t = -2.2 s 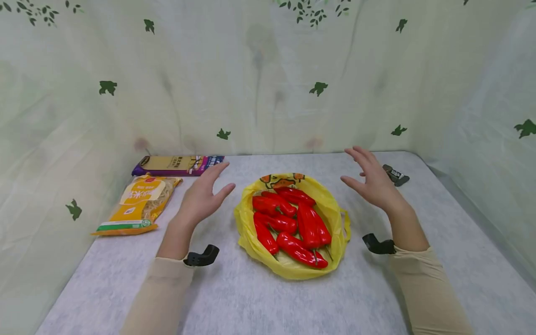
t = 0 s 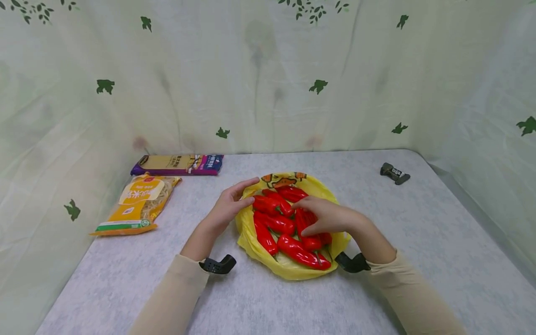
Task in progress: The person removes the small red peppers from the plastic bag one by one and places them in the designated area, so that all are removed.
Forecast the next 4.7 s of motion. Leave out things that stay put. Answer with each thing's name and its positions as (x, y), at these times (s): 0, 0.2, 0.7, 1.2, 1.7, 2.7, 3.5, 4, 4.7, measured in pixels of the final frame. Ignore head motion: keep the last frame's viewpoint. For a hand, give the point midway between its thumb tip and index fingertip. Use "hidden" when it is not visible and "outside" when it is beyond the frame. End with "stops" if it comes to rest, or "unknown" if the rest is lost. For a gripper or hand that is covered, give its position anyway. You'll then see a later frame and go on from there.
red pepper: (308, 230) (307, 230) (306, 232) (306, 233) (311, 238) (325, 190) (355, 168) (361, 172) (355, 184)
right hand: (288, 224) (288, 226) (286, 229) (286, 232) (290, 230) (309, 191) (344, 163) (352, 168) (345, 181)

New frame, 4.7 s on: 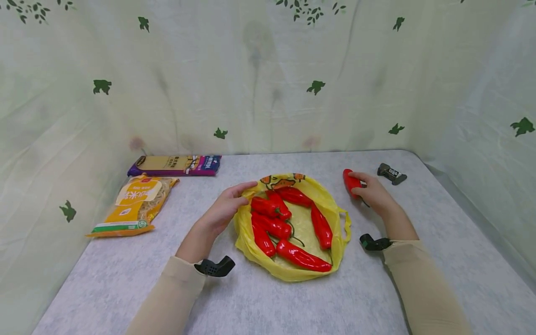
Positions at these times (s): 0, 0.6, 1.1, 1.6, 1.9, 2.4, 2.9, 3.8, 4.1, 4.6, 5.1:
red pepper: (302, 258) (302, 258) (302, 258) (302, 258) (302, 258) (302, 258) (302, 258) (300, 260) (300, 261) (300, 259) (299, 247)
right hand: (343, 181) (341, 182) (345, 178) (335, 168) (326, 165) (299, 188) (287, 224) (276, 248) (276, 252) (277, 251) (276, 236)

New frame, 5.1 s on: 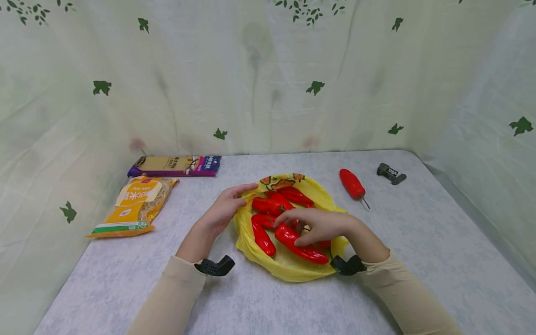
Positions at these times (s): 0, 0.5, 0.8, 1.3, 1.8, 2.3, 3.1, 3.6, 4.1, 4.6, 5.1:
red pepper: (299, 247) (302, 236) (306, 226) (316, 203) (333, 183) (351, 171) (372, 175) (376, 179) (372, 183) stops
right hand: (277, 236) (281, 224) (286, 212) (299, 191) (320, 168) (340, 156) (363, 159) (369, 166) (367, 175) stops

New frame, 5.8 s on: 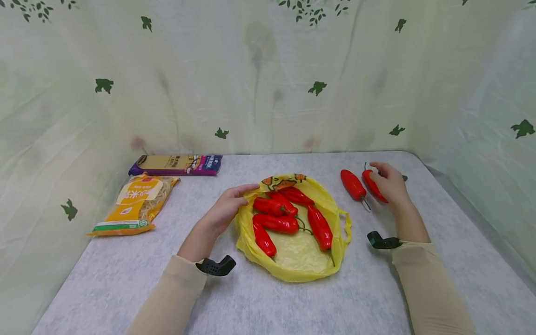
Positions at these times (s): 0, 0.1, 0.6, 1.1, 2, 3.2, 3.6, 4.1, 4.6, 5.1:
right hand: (362, 168) (360, 165) (350, 154) (322, 167) (288, 205) (276, 233) (275, 240) (276, 246) (278, 242) (281, 235)

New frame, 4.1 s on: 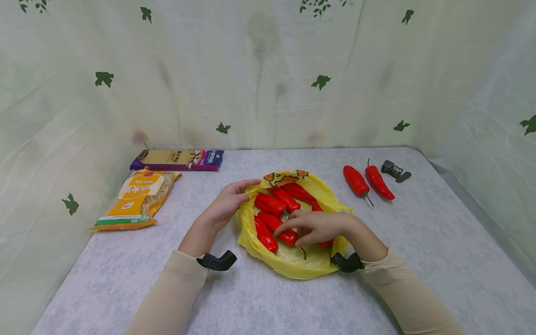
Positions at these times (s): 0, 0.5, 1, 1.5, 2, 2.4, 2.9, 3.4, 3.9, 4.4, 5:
red pepper: (278, 228) (281, 227) (281, 225) (286, 224) (294, 219) (301, 208) (316, 190) (332, 176) (344, 166) (355, 156) (364, 153)
right hand: (278, 242) (280, 238) (283, 231) (287, 226) (295, 218) (305, 205) (317, 188) (332, 176) (345, 166) (355, 156) (364, 150)

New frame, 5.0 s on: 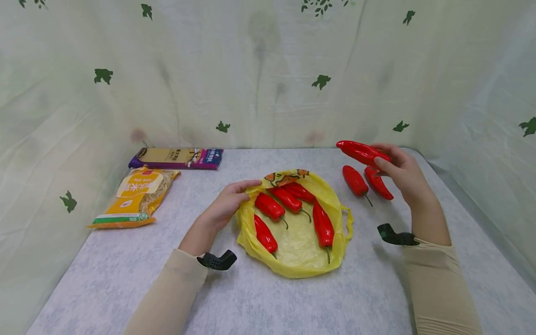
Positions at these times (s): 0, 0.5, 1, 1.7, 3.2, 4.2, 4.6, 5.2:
red pepper: (363, 154) (369, 154) (377, 154) (388, 154) (395, 177) (395, 183) stops
right hand: (364, 150) (369, 150) (377, 152) (390, 156) (399, 177) (397, 185) (396, 185) (394, 174)

